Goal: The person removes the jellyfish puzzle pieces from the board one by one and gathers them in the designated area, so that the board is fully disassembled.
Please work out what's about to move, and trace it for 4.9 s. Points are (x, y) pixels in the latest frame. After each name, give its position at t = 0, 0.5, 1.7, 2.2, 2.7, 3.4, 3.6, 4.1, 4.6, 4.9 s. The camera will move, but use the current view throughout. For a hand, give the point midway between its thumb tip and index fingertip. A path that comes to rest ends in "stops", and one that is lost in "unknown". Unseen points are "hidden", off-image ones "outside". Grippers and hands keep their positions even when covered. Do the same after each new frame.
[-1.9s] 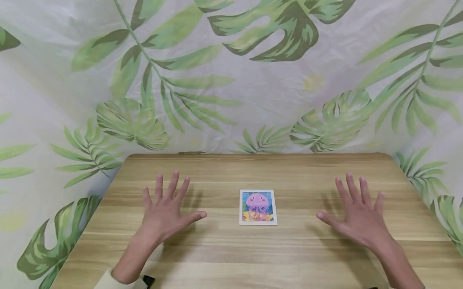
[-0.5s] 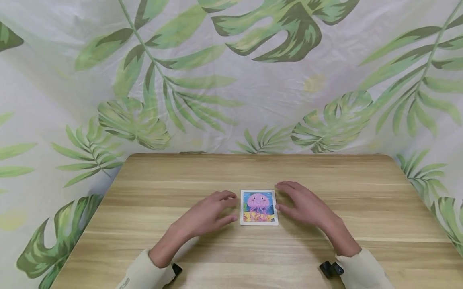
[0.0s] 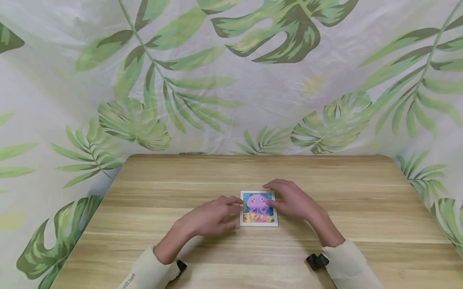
right hand: (256, 194) (246, 193) (240, 196) (241, 197) (241, 197) (242, 196) (242, 196) (241, 194) stops

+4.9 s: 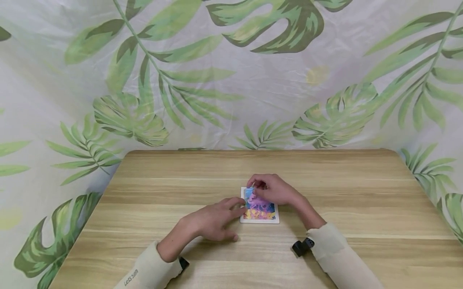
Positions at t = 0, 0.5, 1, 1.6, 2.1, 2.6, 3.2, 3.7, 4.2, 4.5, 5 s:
blue corner puzzle piece with small pink tab: (250, 193) (268, 194) (284, 195) (300, 195) (294, 193) (292, 191) (289, 191) (289, 191) (289, 192) (288, 194) hidden
right hand: (243, 189) (260, 190) (275, 191) (290, 192) (285, 189) (283, 188) (281, 187) (281, 187) (280, 187) (272, 187) (252, 193)

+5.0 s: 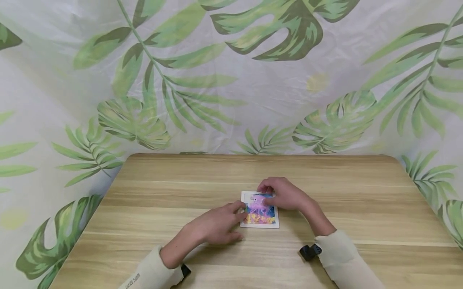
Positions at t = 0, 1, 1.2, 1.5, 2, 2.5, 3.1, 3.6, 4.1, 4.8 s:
pink puzzle piece with jellyfish face: (258, 199) (258, 198) (258, 198) (258, 198) (258, 198) (258, 200) (264, 199) (280, 200) (295, 199) (306, 199)
right hand: (253, 196) (251, 197) (250, 197) (250, 197) (249, 199) (253, 196) (258, 195) (272, 195) (286, 194) (297, 195)

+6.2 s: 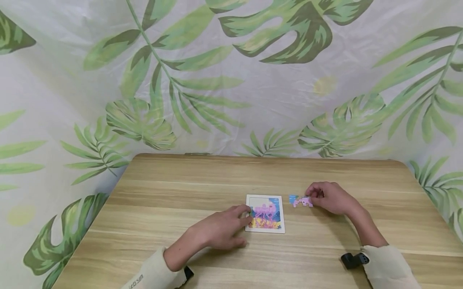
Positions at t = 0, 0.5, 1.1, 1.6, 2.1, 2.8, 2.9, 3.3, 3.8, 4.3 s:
right hand: (298, 198) (287, 194) (269, 198) (263, 202) (264, 203) stops

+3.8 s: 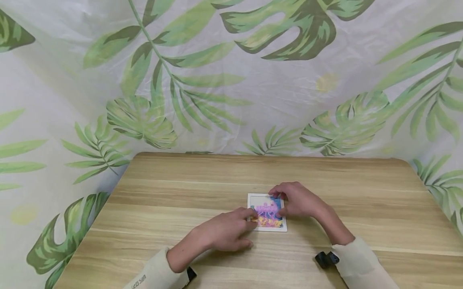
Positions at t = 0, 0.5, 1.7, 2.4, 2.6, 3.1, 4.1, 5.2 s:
blue corner puzzle piece with pink side: (277, 201) (277, 201) (277, 200) (284, 201) (293, 202) (309, 201) (326, 204) (324, 203)
right hand: (264, 204) (263, 204) (267, 198) (276, 195) (284, 196) (300, 196) (314, 199) (312, 198)

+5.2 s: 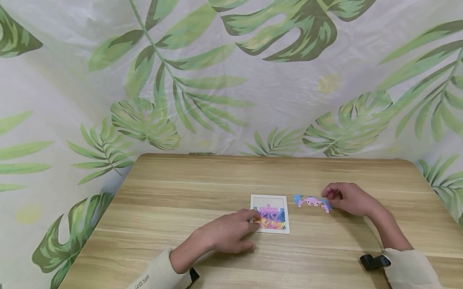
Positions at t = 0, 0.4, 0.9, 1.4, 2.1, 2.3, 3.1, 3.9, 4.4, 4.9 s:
green, blue and pink edge puzzle piece: (259, 211) (259, 211) (259, 211) (259, 211) (259, 211) (259, 211) (259, 212) (262, 211) (274, 212) (288, 214)
left hand: (248, 236) (248, 236) (248, 235) (245, 232) (239, 239) (239, 241) (239, 246) stops
right hand: (315, 199) (315, 199) (300, 196) (280, 198) (253, 206) (252, 209) (252, 210) (255, 208) (267, 209) (281, 211)

